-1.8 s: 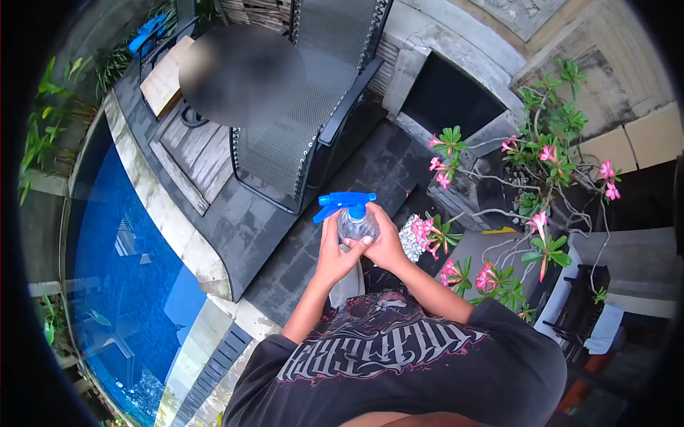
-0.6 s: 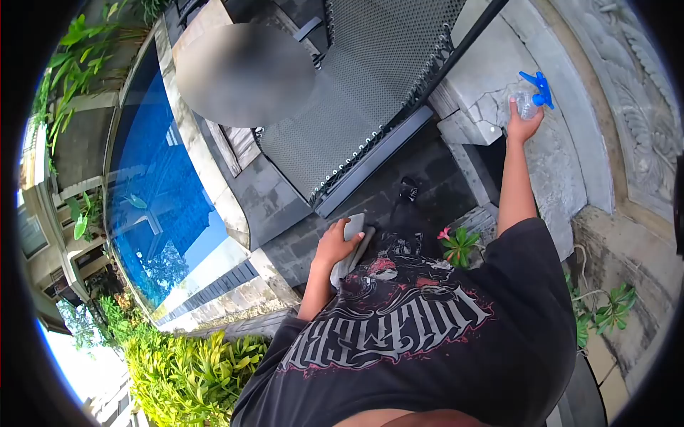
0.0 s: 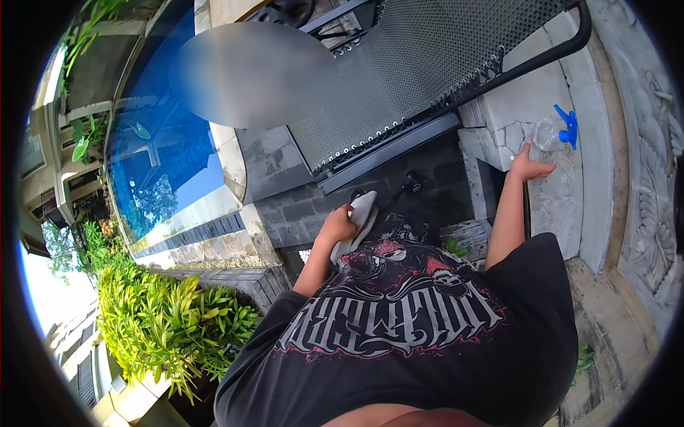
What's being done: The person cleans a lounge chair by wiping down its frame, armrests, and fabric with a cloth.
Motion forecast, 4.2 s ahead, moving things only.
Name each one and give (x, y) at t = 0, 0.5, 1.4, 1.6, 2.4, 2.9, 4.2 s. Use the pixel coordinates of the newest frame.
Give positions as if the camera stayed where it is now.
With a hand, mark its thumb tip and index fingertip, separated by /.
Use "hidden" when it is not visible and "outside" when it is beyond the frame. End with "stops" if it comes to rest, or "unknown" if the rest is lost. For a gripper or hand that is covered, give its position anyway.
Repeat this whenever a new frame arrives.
grey cleaning cloth: (358, 222) (318, 171) (288, 215) (303, 207) (450, 130) (507, 70) (565, 57)
left hand: (361, 227)/(350, 209) (290, 152)/(285, 137) (262, 192)/(269, 172) (285, 210)/(291, 185) (384, 200)/(381, 189) (386, 205)/(379, 194) (379, 205)/(369, 189)
right hand: (529, 141)/(555, 159) (417, 168)/(419, 162) (289, 204)/(292, 193) (307, 221)/(313, 206) (454, 119)/(469, 111) (514, 66)/(538, 59) (568, 33)/(596, 53)

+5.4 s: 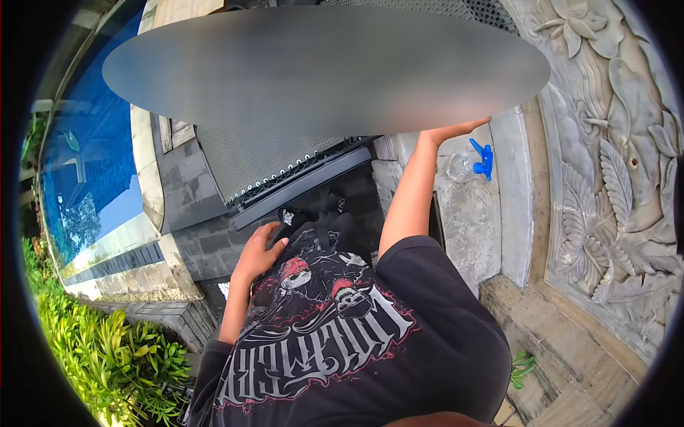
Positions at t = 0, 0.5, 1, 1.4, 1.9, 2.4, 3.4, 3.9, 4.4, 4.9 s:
grey cleaning cloth: hidden hidden (395, 184) (389, 175) (384, 166) (379, 159) (376, 148) (374, 142) (385, 160) hidden
left hand: (286, 241)/(277, 225) (282, 251)/(273, 234) (252, 249)/(247, 233) (240, 242)/(235, 229) (257, 189)/(253, 186) (257, 191)/(254, 193) stops
right hand: (460, 81)/(483, 96) (402, 117)/(424, 127) (451, 124)/(481, 127) (426, 110)/(432, 92) (390, 140)/(383, 120) (358, 157)/(350, 145) (378, 142)/(371, 126) (369, 147)/(361, 132) (357, 150)/(352, 142) (340, 149)/(342, 145)

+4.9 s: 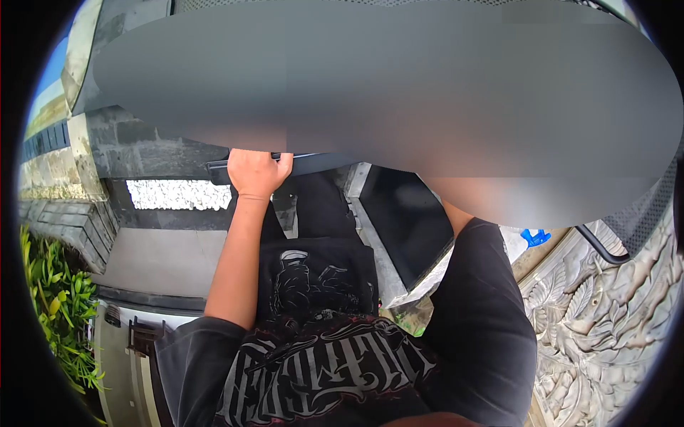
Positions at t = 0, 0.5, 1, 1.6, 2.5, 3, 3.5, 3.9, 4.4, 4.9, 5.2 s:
grey cleaning cloth: hidden hidden hidden hidden hidden hidden hidden (197, 127) (184, 135) (170, 117) (169, 120)
left hand: (283, 136)/(279, 137) (280, 135)/(276, 137) (282, 136)/(277, 137) (273, 139)/(270, 136) (205, 139)/(194, 133) (210, 137)/(199, 134) (204, 142)/(192, 135) (195, 152)/(173, 147) (179, 171)/(178, 168) (165, 200)/(170, 197) (166, 195)/(171, 192)
right hand: (410, 109)/(412, 105) (398, 112)/(392, 104) (374, 105)/(372, 96) (276, 104)/(276, 102) (240, 123)/(228, 112) (284, 119)/(269, 107) (266, 118)/(251, 106) (200, 135)/(202, 111) (190, 125)/(182, 125) (173, 111)/(168, 110) (172, 115)/(169, 115)

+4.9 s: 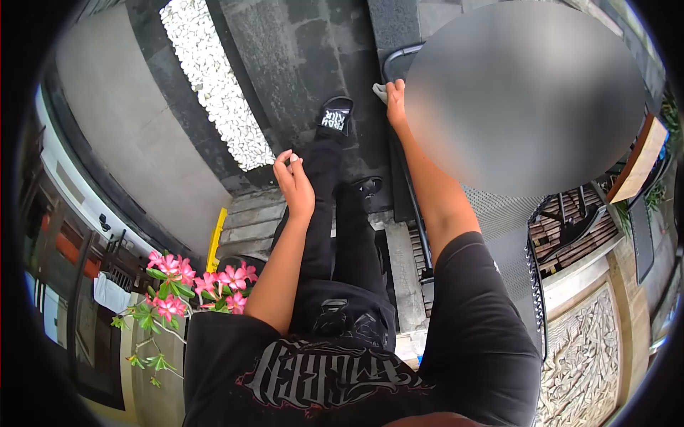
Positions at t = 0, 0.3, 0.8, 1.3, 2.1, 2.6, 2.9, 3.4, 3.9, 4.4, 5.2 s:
grey cleaning cloth: (382, 93) (387, 104) (444, 229) (448, 302) (443, 302) (450, 304) (454, 305) hidden hidden hidden hidden
left hand: (293, 157)/(291, 152) (305, 158)/(302, 153) (380, 223)/(374, 213) (426, 278)/(423, 261) (432, 317)/(433, 301) (420, 313)/(420, 299) (423, 315)/(424, 303) (457, 287)/(464, 283) stops
right hand: (393, 100)/(391, 90) (397, 111)/(393, 103) (443, 235)/(444, 217) (427, 310)/(442, 306) (429, 307)/(445, 301) (429, 305)/(440, 301) (461, 306)/(470, 297) (503, 259)/(512, 257) (489, 260)/(493, 251) (456, 236)/(467, 228) (448, 240)/(455, 228)

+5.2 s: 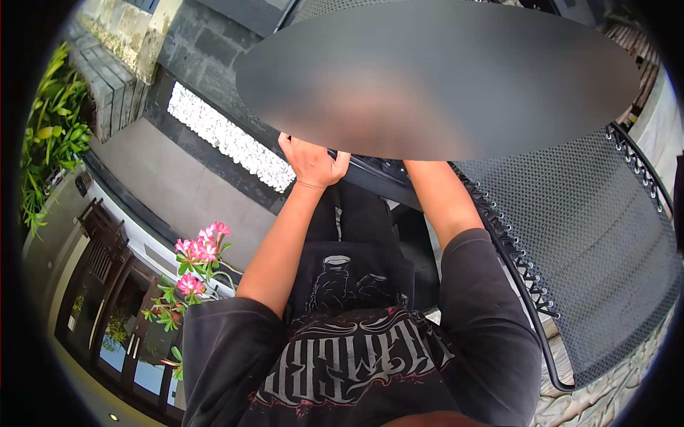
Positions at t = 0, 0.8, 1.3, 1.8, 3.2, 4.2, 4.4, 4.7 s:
right hand: (347, 103)/(340, 86) (407, 117)/(408, 99) (422, 163)/(420, 147) (419, 166)/(415, 148) (391, 153)/(372, 147) (437, 178)/(434, 168) (423, 169)/(424, 157) (397, 137)/(399, 122)

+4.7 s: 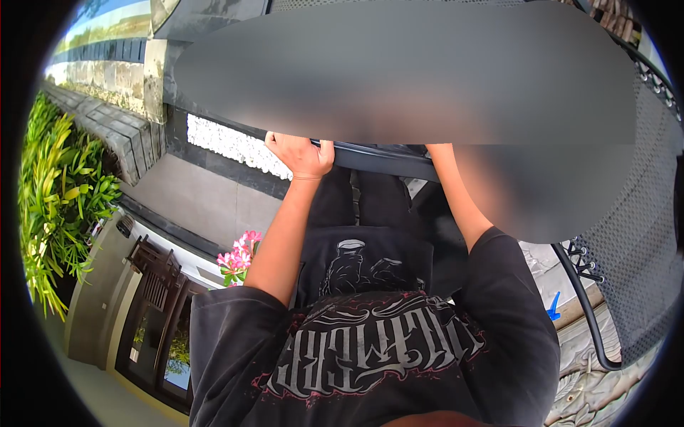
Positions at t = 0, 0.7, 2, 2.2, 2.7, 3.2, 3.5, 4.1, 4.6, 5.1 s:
grey cleaning cloth: hidden hidden hidden hidden (316, 120) (326, 121) (329, 122) (314, 118) (343, 124) (311, 123)
left hand: (323, 128)/(315, 113) (321, 128)/(311, 113) (308, 132)/(283, 112) (279, 129)/(265, 112) (291, 116)/(276, 102) (292, 117)/(277, 102) (293, 116)/(278, 101) (290, 122)/(276, 103) (284, 126)/(272, 105) (284, 129)/(275, 106)
right hand: (391, 111)/(389, 95) (340, 109)/(334, 92) (369, 106)/(364, 94) (351, 104)/(360, 95) (337, 139)/(326, 128) (335, 135)/(317, 131) (335, 135)/(317, 130) (324, 134)/(312, 128) (347, 131)/(342, 126) (315, 137)/(305, 129)

